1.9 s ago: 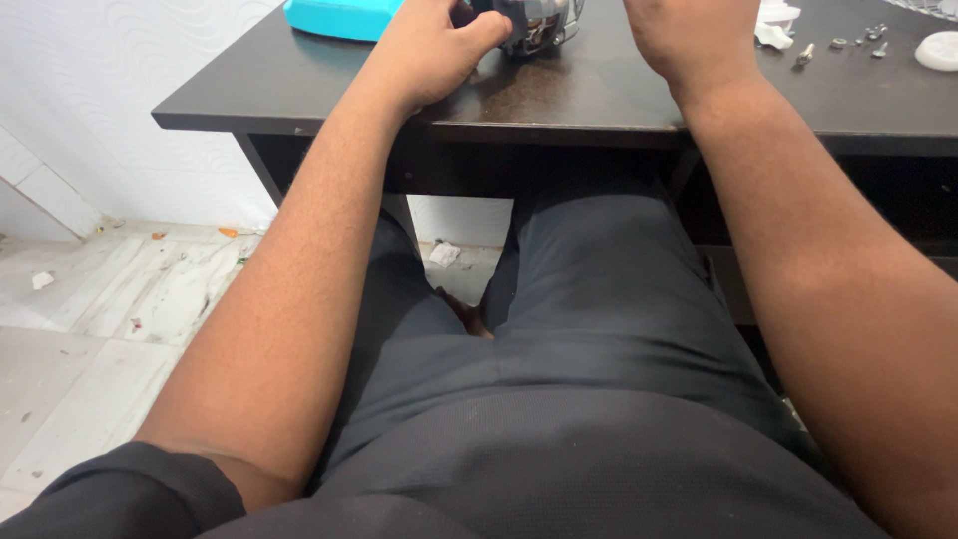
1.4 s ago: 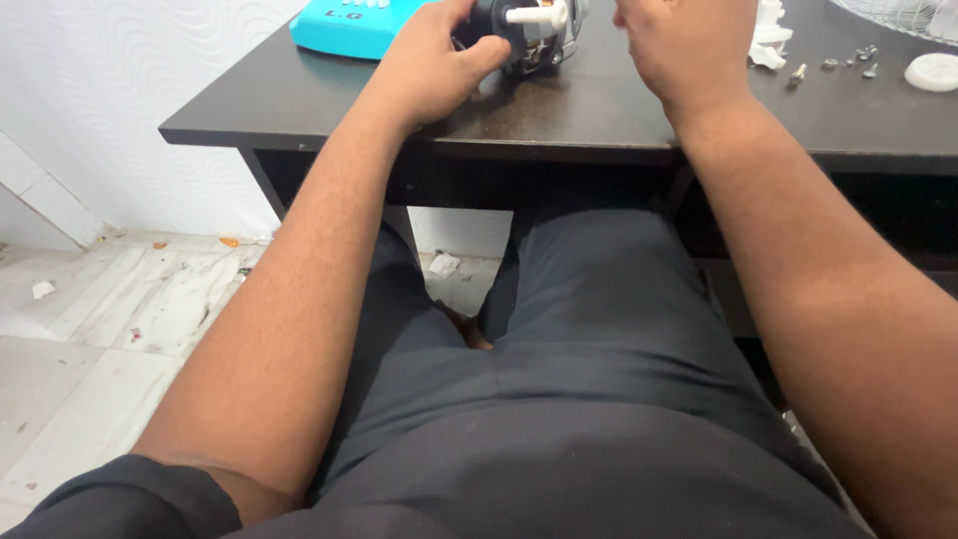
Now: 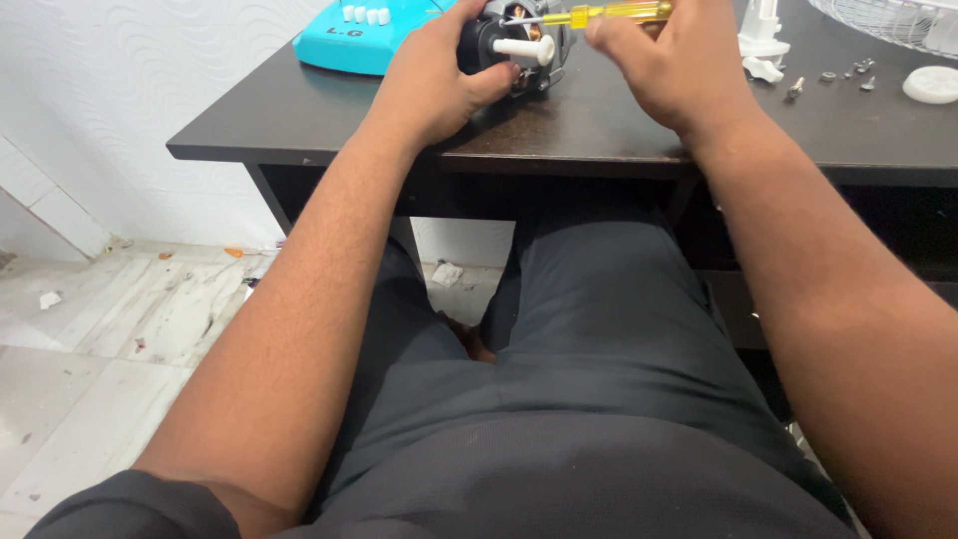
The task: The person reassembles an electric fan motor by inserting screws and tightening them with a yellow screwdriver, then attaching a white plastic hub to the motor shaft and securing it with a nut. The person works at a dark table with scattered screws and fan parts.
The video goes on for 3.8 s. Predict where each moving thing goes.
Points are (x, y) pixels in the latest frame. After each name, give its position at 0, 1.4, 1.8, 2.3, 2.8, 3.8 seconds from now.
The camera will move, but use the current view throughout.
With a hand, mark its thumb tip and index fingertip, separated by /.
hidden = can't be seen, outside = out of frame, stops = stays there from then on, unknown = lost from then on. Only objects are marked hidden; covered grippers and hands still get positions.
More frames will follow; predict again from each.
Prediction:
yellow screwdriver: (593, 16) (586, 45) (589, 29) (589, 36) (592, 35) (586, 46)
right hand: (601, 21)/(609, 21) (583, 61)/(603, 30) (593, 15)/(600, 23) (596, 36)/(608, 50) (597, 53)/(613, 40) (592, 45)/(604, 52)

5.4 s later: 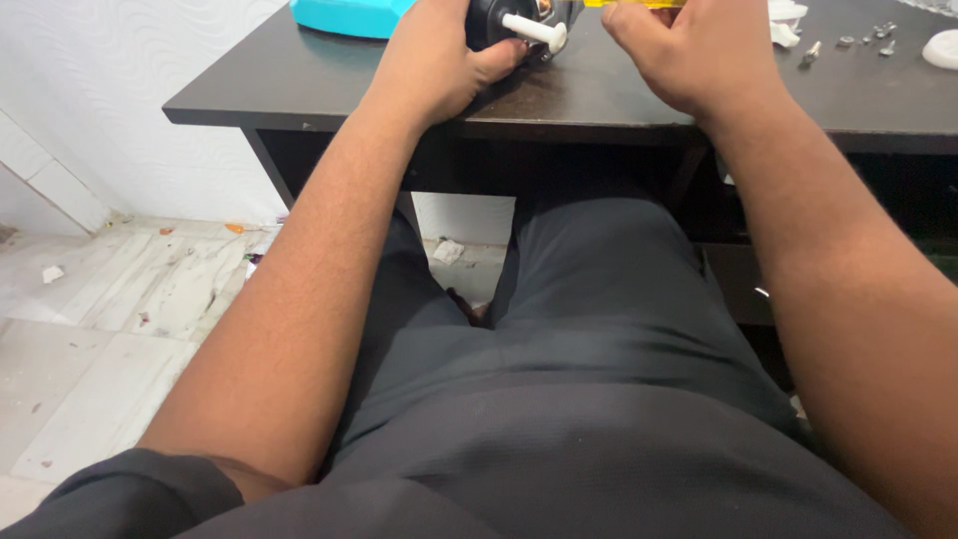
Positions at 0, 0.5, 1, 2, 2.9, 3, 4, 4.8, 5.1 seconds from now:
black and silver fan motor: (518, 19) (516, 22) (519, 15) outside (527, 6) (526, 7) (527, 14) (522, 11) (518, 14)
yellow screwdriver: (597, 3) (599, 1) outside outside (604, 0) (600, 5) (608, 5) (597, 21) (593, 23)
left hand: (521, 50)/outside (521, 51)/(488, 4) (521, 49)/outside (523, 50)/outside (518, 49)/outside (519, 49)/outside (517, 50)/outside (520, 44)/outside (522, 43)/outside
right hand: (618, 16)/(643, 27) (616, 3)/(655, 33) outside/(641, 4) (618, 9)/outside (604, 8)/(629, 0) (602, 4)/(627, 3) (617, 20)/(638, 3) (611, 14)/(610, 40) (604, 32)/(606, 22)

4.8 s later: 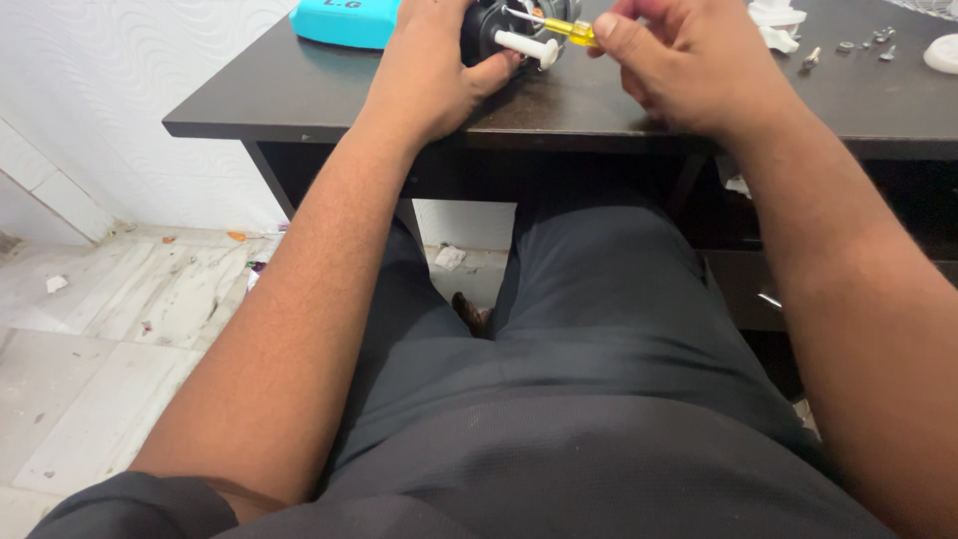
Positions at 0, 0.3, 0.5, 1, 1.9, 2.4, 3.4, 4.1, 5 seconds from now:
left hand: (513, 58)/outside (516, 57)/(484, 4) (512, 60)/(481, 16) (512, 54)/outside (513, 62)/(484, 4) (518, 66)/(485, 27) (516, 65)/(483, 34) (517, 61)/(483, 28) (519, 53)/outside
right hand: (602, 28)/(602, 53) (596, 45)/(598, 35) (596, 63)/(602, 40) (599, 47)/(602, 58) (613, 20)/(618, 52) (604, 33)/(619, 65) (597, 43)/(620, 69) (617, 23)/(625, 73) (604, 39)/(638, 9)

